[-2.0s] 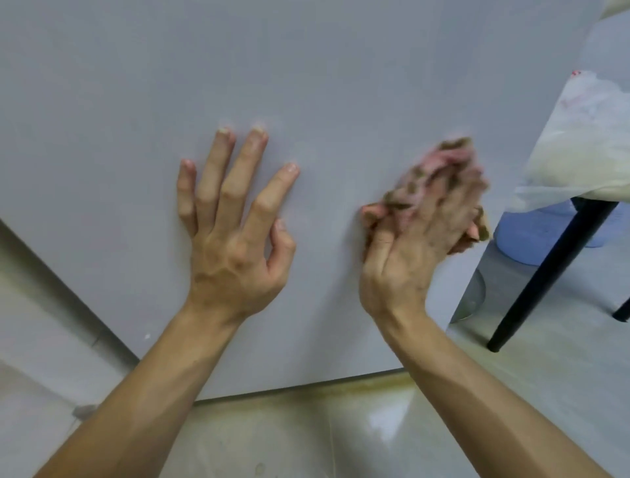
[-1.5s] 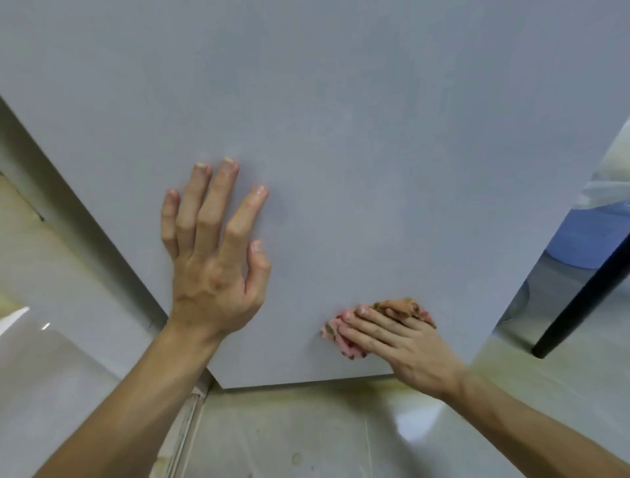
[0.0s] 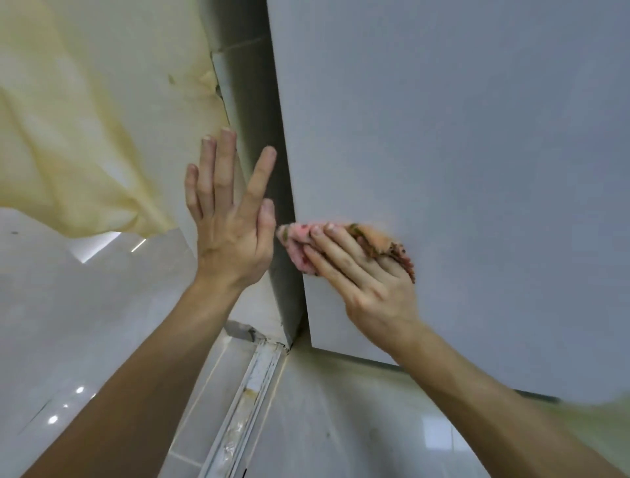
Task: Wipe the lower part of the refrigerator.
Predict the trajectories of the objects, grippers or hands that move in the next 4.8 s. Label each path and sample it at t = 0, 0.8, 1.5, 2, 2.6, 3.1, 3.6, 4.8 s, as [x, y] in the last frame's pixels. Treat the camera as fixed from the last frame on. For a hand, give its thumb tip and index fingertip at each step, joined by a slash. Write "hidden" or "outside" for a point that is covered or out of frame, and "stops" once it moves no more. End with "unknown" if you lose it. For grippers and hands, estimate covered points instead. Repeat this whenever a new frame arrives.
pink patterned rag: [345, 248] [310, 218] [383, 136] [373, 244] [565, 65] [438, 341] outside [554, 337]
left hand: [261, 194]/[257, 142] [231, 202]/[221, 147] [274, 192]/[260, 144] [298, 188]/[283, 124] [328, 201]/[301, 140] [349, 220]/[335, 159] [412, 218]/[411, 156] [490, 236]/[540, 166]
right hand: [357, 263]/[320, 237] [317, 239]/[284, 212] [382, 146]/[361, 104] [384, 260]/[341, 233] [587, 124]/[578, 29] [440, 348]/[408, 327] outside [580, 357]/[534, 317]

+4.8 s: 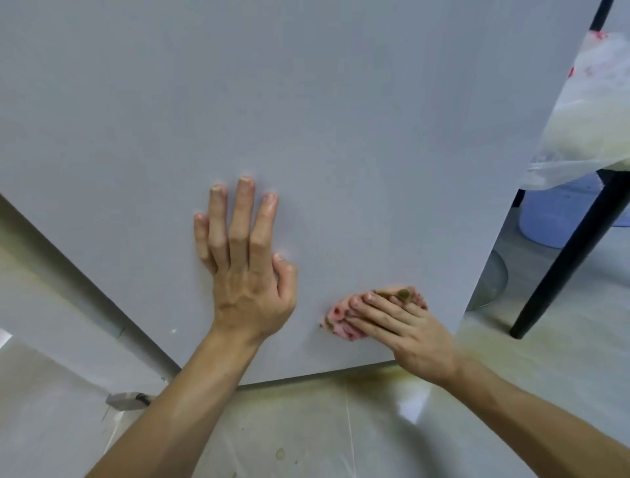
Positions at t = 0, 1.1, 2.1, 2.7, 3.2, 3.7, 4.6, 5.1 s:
pink patterned rag: [372, 311] [395, 296] [460, 232] [469, 277] [557, 5] [239, 110] [266, 281] [306, 65]
left hand: [268, 248]/[258, 188] [302, 247]/[304, 186] [327, 242]/[342, 180] [327, 243]/[344, 179] [289, 195]/[278, 120] [182, 185]/[127, 119] [134, 213]/[89, 153] [128, 215]/[82, 159]
right hand: [398, 320]/[349, 300] [421, 304]/[377, 281] [440, 258]/[478, 199] [454, 278]/[511, 240] [498, 69]/outside [236, 157]/[204, 56] [285, 290]/[234, 264] [313, 110]/outside

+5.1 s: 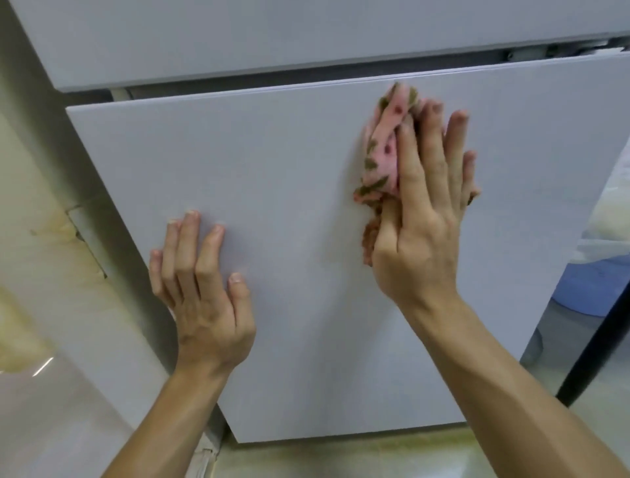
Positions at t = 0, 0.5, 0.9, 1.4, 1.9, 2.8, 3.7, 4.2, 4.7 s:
pink patterned rag: [402, 168] [288, 358] [250, 188] [223, 356] [110, 121] [299, 180] [320, 231] [261, 349] [268, 207]
left hand: [231, 269]/[210, 225] [192, 285]/[172, 239] [137, 280]/[102, 234] [104, 277]/[67, 224] [98, 278]/[60, 222] [163, 288]/[133, 243] [192, 307]/[153, 263] [191, 319]/[155, 264] [183, 324]/[151, 264]
right hand: [401, 198]/[417, 126] [313, 366]/[265, 342] [269, 204]/[223, 158] [246, 359]/[207, 344] [131, 157]/[82, 97] [322, 213]/[294, 159] [337, 253]/[305, 216] [270, 356]/[233, 336] [301, 250]/[265, 191]

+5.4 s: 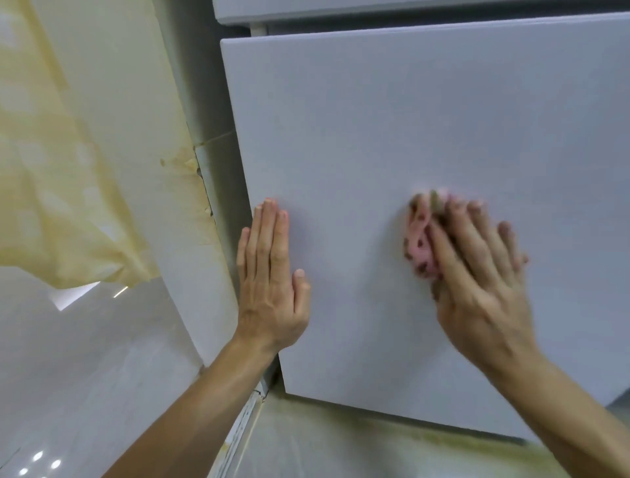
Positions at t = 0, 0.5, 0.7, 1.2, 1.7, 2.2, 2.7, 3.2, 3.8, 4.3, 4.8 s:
pink patterned rag: [448, 239] [412, 322] [409, 363] [581, 197] [466, 389] [306, 290] [357, 399] [378, 309] [449, 405] [460, 386] [517, 406]
left hand: [296, 266]/[273, 206] [314, 257]/[292, 211] [314, 258]/[292, 211] [342, 283]/[338, 227] [321, 280]/[298, 237] [237, 280]/[213, 243] [250, 280]/[225, 244] [295, 299]/[265, 258] [328, 318]/[310, 276] [373, 316]/[352, 271] [385, 315]/[350, 272]
right hand: [473, 253]/[459, 201] [429, 335]/[392, 307] [429, 368]/[391, 346] [596, 227]/[600, 170] [469, 399]/[436, 373] [311, 309]/[285, 284] [354, 419]/[325, 407] [394, 324]/[360, 299] [443, 416]/[415, 393] [468, 392]/[431, 376] [529, 424]/[489, 403]

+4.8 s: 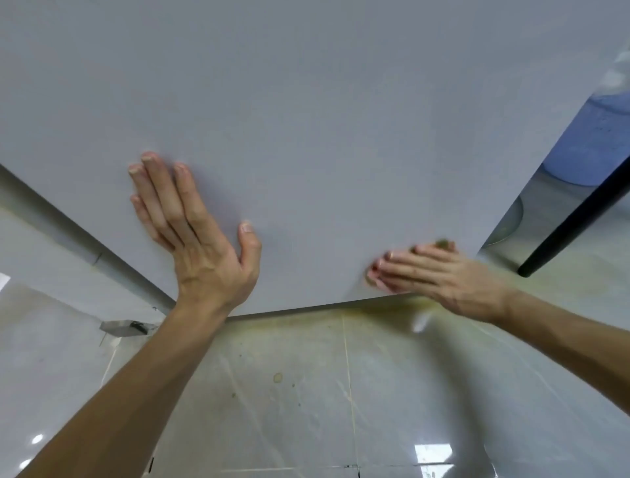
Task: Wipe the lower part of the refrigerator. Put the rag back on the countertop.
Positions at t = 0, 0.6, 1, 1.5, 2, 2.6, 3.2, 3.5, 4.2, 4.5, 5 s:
pink patterned rag: [408, 265] [416, 263] [489, 93] [295, 274] outside [173, 105] [138, 261] [88, 236] hidden hidden hidden
left hand: [240, 210]/[168, 164] [239, 212]/[171, 161] [236, 215]/[164, 162] [182, 224]/[113, 166] [149, 212]/[70, 152] [67, 207]/outside [7, 201]/outside [15, 195]/[59, 170] unknown
right hand: [419, 278]/[384, 270] [436, 270]/[396, 256] [483, 116]/[525, 27] [312, 282]/[275, 265] [289, 37]/outside [233, 127]/[140, 53] [142, 269]/[82, 241] [97, 210]/[68, 185] unknown

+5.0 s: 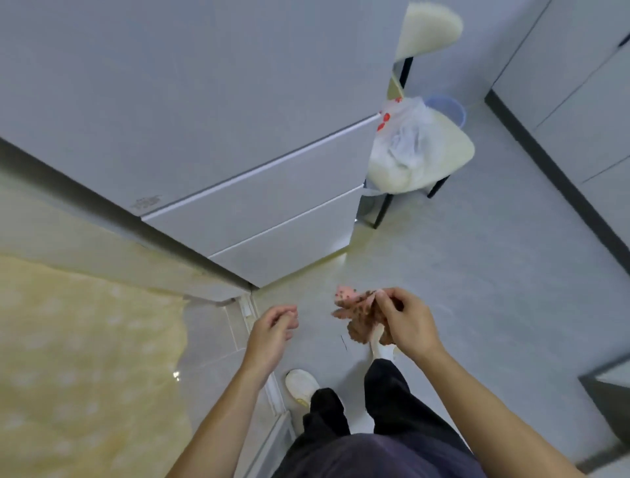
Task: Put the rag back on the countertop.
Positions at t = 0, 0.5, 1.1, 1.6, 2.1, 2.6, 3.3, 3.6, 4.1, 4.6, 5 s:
pink patterned rag: [359, 311] [533, 312] outside outside outside outside outside outside outside outside outside
left hand: [287, 314]/[296, 309] [391, 260]/[399, 261] [522, 169]/[529, 173] [602, 72]/[604, 80] outside outside outside outside outside outside outside
right hand: [380, 291]/[371, 303] [559, 290]/[541, 289] outside outside outside outside outside outside outside outside outside

